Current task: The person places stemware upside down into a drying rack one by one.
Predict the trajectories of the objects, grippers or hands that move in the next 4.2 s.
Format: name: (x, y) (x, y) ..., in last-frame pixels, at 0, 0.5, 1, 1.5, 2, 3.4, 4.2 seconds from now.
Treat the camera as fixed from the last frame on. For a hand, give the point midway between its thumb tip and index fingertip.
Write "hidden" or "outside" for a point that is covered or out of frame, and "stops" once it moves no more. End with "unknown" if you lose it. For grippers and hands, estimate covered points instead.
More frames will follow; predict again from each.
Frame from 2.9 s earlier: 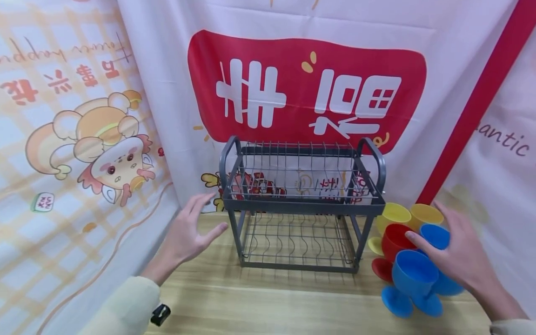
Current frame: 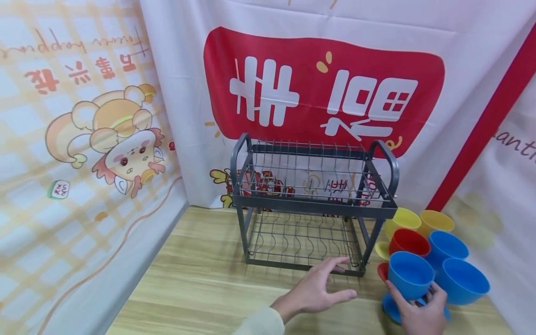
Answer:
blue plastic goblet: (409, 279) (374, 268) (347, 263) (322, 263) (315, 264) (318, 262) (327, 270)
left hand: (349, 273) (326, 259) (313, 256) (306, 257) (300, 259) (298, 262) (307, 272)
right hand: (408, 279) (371, 267) (338, 264) (309, 263) (304, 267) (316, 260) (324, 264)

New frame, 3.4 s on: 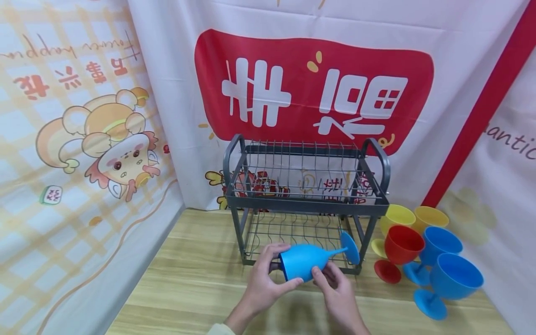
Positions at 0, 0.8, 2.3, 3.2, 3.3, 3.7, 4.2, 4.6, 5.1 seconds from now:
blue plastic goblet: (312, 261) (320, 268) (343, 271) (379, 270) (387, 266) (413, 236) (423, 193) (402, 170) (363, 143)
left hand: (293, 261) (302, 271) (215, 198) (228, 173) stops
right hand: (310, 258) (319, 263) (337, 268) (374, 266) (381, 263) (407, 237) (417, 195) (400, 169) (359, 147)

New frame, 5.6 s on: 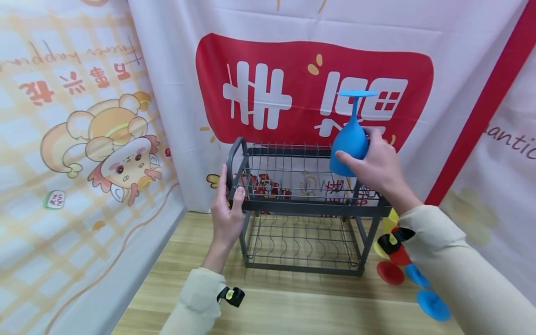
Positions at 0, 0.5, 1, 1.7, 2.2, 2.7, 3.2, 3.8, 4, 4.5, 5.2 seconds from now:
blue plastic goblet: (350, 140) (343, 151) stops
blue plastic goblet: (434, 303) (434, 303) (434, 303) (434, 303) (434, 303) (434, 303) (434, 303) (453, 279) (453, 279) (454, 279) (462, 264)
right hand: (344, 140) (339, 151) (340, 154) (370, 154) (422, 191) (452, 227) (461, 254) (458, 276) (458, 281) (453, 284) (460, 266)

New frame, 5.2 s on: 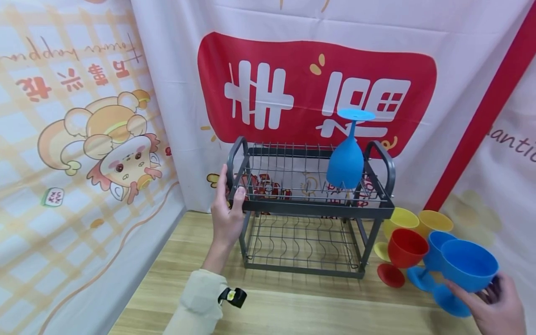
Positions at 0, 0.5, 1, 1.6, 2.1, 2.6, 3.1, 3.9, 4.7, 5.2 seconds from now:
blue plastic goblet: (466, 270) (438, 264) (398, 266) (347, 266) (326, 269) (327, 265) (321, 260) (317, 263) (314, 247) (314, 251)
left hand: (230, 175) (230, 175) (230, 175) (230, 175) (230, 175) (225, 201) (273, 239) (303, 256) (292, 253) (296, 261)
right hand: (462, 270) (434, 260) (390, 264) (339, 265) (319, 268) (319, 265) (314, 261) (308, 265) (312, 252) (311, 252)

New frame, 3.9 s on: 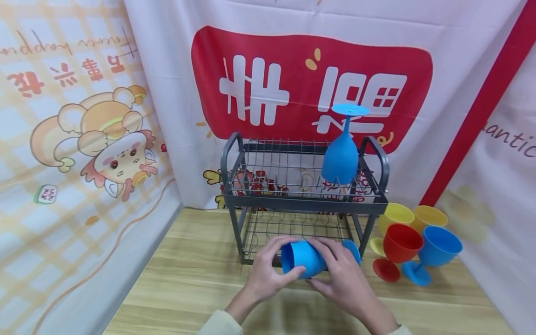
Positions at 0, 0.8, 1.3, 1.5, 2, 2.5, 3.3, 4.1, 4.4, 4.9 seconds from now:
blue plastic goblet: (310, 259) (307, 244) (307, 249) (306, 253) (308, 257) (338, 261) (403, 254) (427, 190) (424, 172) (365, 150)
left hand: (298, 252) (287, 249) (291, 257) (293, 260) (298, 262) (264, 239) (219, 177) (228, 173) stops
right hand: (304, 260) (308, 248) (307, 248) (306, 249) (305, 256) (334, 258) (401, 251) (422, 193) (418, 174) (358, 154)

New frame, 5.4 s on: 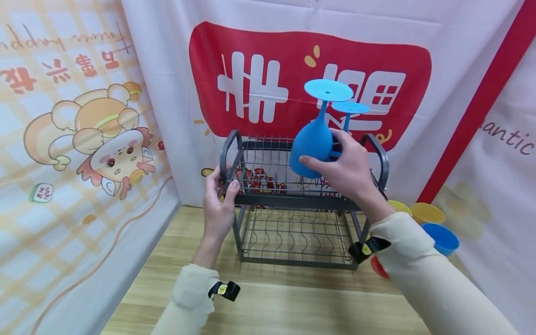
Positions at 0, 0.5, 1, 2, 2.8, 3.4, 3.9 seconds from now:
blue plastic goblet: (315, 138) (296, 139) (297, 146) stops
right hand: (311, 142) (293, 142) (295, 151) (304, 153) (402, 171) (412, 227) (408, 244)

